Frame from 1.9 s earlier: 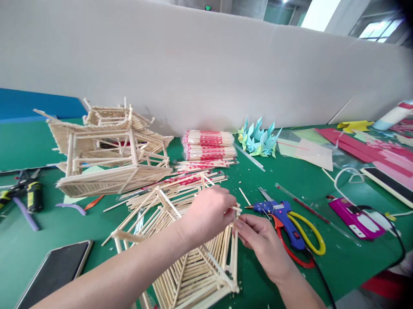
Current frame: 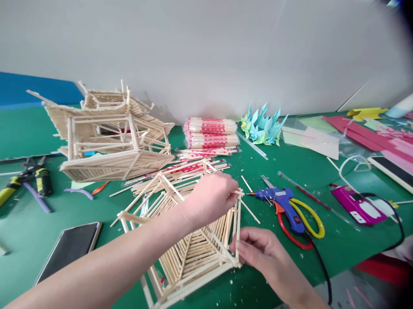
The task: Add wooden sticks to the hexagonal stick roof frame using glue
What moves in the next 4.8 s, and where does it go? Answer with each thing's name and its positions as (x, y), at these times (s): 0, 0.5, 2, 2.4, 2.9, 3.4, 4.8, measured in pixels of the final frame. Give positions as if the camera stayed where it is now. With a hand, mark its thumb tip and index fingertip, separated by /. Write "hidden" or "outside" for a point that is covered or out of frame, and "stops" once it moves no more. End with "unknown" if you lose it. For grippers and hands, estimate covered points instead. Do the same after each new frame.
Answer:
short wooden stick: (237, 193) (237, 192) (237, 193) (237, 193) (231, 191) (192, 207) outside
left hand: (232, 194)/(235, 197) (233, 193)/(236, 197) (232, 194)/(236, 197) (232, 194)/(236, 197) (229, 194)/(230, 198) (201, 202)/(206, 206) (42, 276)/(71, 241)
right hand: (235, 243)/(234, 258) (234, 243)/(240, 262) (238, 198)/(242, 213) (238, 198)/(242, 213) (248, 203)/(245, 213) (241, 235)/(240, 252) unknown

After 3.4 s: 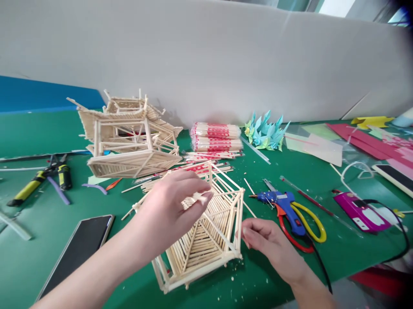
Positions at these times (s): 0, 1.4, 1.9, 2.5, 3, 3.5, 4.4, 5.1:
short wooden stick: (201, 198) (53, 268) (91, 246) (124, 221) (147, 209) (176, 152) (195, 171) (201, 177)
left hand: (209, 195)/(212, 199) (83, 245)/(105, 219) (106, 235)/(120, 207) (129, 218)/(146, 192) (148, 208)/(162, 184) (185, 159)/(185, 170) (198, 174)/(198, 191) (203, 186)/(199, 200)

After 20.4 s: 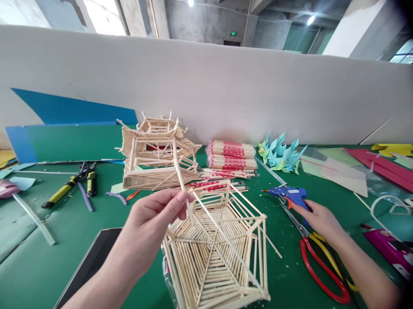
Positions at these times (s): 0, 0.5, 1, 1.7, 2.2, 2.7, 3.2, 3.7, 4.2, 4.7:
short wooden stick: (183, 187) (205, 194) (222, 185) (222, 190) (223, 191) (225, 193) (225, 191) stops
blue hot glue gun: (294, 197) (286, 201) (282, 192) stops
left hand: (184, 198)/(188, 209) (208, 195)/(202, 214) (222, 190)/(212, 199) (221, 194)/(211, 202) (220, 196)/(212, 206) (217, 199)/(212, 209) (220, 196)/(215, 204) stops
right hand: (292, 204)/(294, 208) (289, 198)/(292, 198) (235, 179)/(233, 182) (246, 190)/(244, 192) (242, 189)/(239, 189) (235, 188)/(231, 184) (234, 188)/(230, 185) (233, 187)/(230, 184) stops

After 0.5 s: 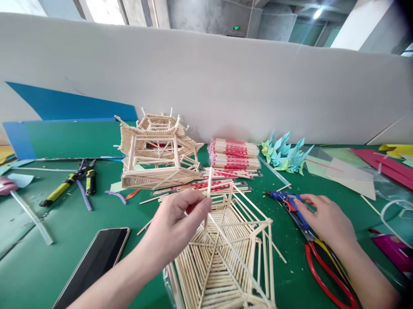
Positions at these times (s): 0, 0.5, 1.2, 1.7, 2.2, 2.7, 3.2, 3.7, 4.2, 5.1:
short wooden stick: (208, 197) (226, 187) (226, 192) (226, 192) (228, 194) (228, 192) stops
left hand: (211, 199)/(205, 220) (226, 192)/(216, 201) (225, 196)/(214, 205) (224, 198)/(215, 209) (220, 201)/(215, 211) (224, 198)/(218, 207) (223, 199)/(217, 207) (221, 200)/(218, 207) (222, 198)/(218, 206) (223, 201)/(220, 210)
right hand: (296, 200)/(297, 200) (240, 181)/(238, 183) (251, 192)/(249, 194) (247, 191)/(244, 191) (239, 190)/(235, 185) (238, 189)/(234, 186) (237, 189)/(233, 185) (237, 188)/(232, 183) stops

